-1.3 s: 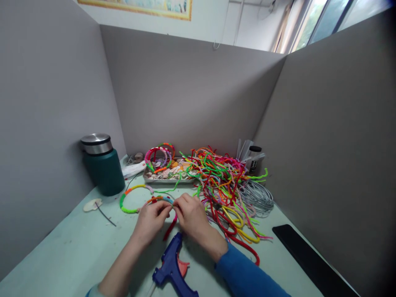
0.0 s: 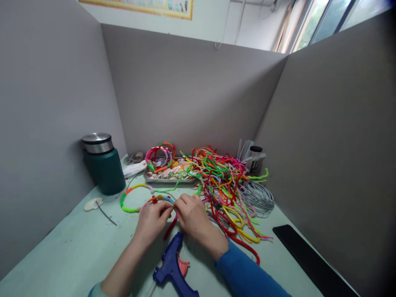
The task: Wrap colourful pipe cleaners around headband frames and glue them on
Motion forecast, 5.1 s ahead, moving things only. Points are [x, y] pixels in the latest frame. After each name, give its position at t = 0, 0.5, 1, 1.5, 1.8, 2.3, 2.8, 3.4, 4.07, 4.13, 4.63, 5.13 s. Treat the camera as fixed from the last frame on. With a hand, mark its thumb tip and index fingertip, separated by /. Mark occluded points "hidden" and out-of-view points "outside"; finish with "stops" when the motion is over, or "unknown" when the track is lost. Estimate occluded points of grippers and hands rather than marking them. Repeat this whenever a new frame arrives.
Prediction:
left hand: [173, 208]/[175, 212] [175, 204]/[174, 210] [171, 206]/[172, 211] [173, 205]/[171, 209] [174, 204]/[172, 209] [172, 205]/[171, 210] [172, 207]/[172, 213] [176, 207]/[176, 214] [177, 207]/[175, 209] [177, 206]/[174, 210] [162, 203]/[160, 206] [151, 193]/[151, 192]
right hand: [177, 208]/[176, 210] [174, 205]/[175, 206] [175, 208]/[173, 205] [177, 208]/[177, 209] [175, 205]/[176, 206] [175, 206]/[173, 204] [177, 209]/[175, 209] [175, 207]/[177, 208] [176, 206]/[175, 207] [176, 206]/[175, 207] [181, 207]/[176, 207] [182, 203]/[179, 202]

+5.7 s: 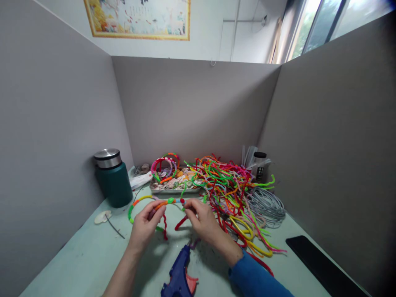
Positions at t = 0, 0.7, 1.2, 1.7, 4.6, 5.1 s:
multicolour wrapped headband with blue section: [171, 201] [128, 186] [125, 189] [162, 194] hidden hidden
thin red pipe cleaner: hidden hidden hidden hidden [272, 179] [267, 199]
left hand: [164, 208]/[164, 203] [116, 203]/[119, 201] [116, 208]/[117, 200] [156, 203]/[155, 202] unknown
right hand: [188, 210]/[184, 210] [178, 213]/[174, 215] [175, 212]/[168, 213] [231, 208]/[226, 207] [260, 198]/[258, 188] [249, 204]/[244, 200]

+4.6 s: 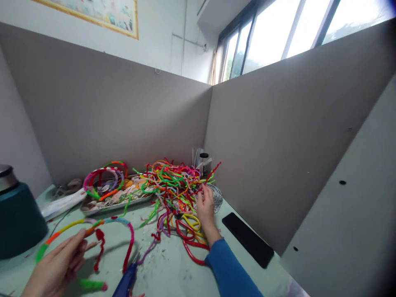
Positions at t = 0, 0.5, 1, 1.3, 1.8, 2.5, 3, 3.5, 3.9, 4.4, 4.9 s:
multicolour wrapped headband with blue section: hidden hidden [104, 223] [106, 223] [104, 222] [104, 225] [101, 226] [103, 226] [101, 225] [100, 233] [102, 235]
long pale pink pipe cleaner: hidden hidden hidden hidden hidden hidden hidden hidden [158, 200] [141, 222] [132, 233]
thin red pipe cleaner: [210, 175] [209, 192] [210, 193] [210, 193] hidden hidden hidden hidden hidden hidden hidden
right hand: [202, 193]/[201, 184] [196, 200]/[192, 198] [184, 186]/[183, 182] [183, 185]/[183, 184] [177, 203]/[176, 206] [169, 217]/[169, 221] [160, 212]/[159, 214] [165, 200]/[165, 203] [163, 200]/[163, 202] [147, 221]/[144, 224] [138, 234]/[134, 237]

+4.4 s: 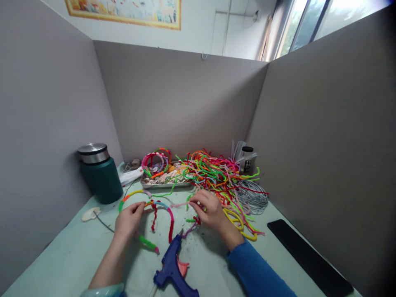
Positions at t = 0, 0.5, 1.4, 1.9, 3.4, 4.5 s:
multicolour wrapped headband with blue section: [155, 203] [158, 205] [158, 205] [161, 208] [162, 204] [159, 206]
long pale pink pipe cleaner: [187, 203] [180, 210] [176, 215] [190, 199] [188, 202] [182, 192]
left hand: [148, 205]/[147, 204] [168, 209]/[170, 211] [167, 218]/[168, 219] [167, 209]/[170, 200] [166, 202]/[171, 207] [164, 211]/[160, 214]
right hand: [192, 203]/[189, 205] [185, 212]/[181, 213] [178, 218]/[177, 218] [202, 189]/[198, 192] [191, 204]/[188, 205] [205, 200]/[202, 202]

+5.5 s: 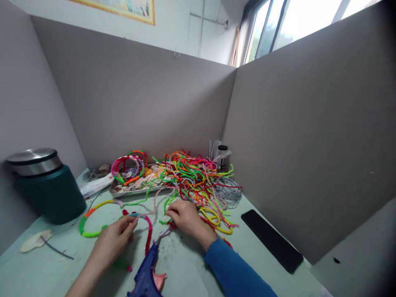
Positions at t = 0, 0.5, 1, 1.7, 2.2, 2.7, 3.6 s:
long pale pink pipe cleaner: [156, 197] [154, 197] [158, 205] [155, 210] [156, 212] [155, 212] [154, 215]
left hand: [139, 220]/[138, 225] [138, 220]/[137, 221] [143, 222]/[144, 224] [147, 223]/[144, 209] [146, 223]/[146, 223] [138, 219]/[137, 228] [131, 217]/[132, 215]
right hand: [167, 212]/[166, 215] [211, 173]/[210, 176] [175, 173]/[174, 177] [164, 206]/[159, 207] [161, 211]/[158, 210] [164, 208]/[161, 208] [162, 214]/[157, 211]

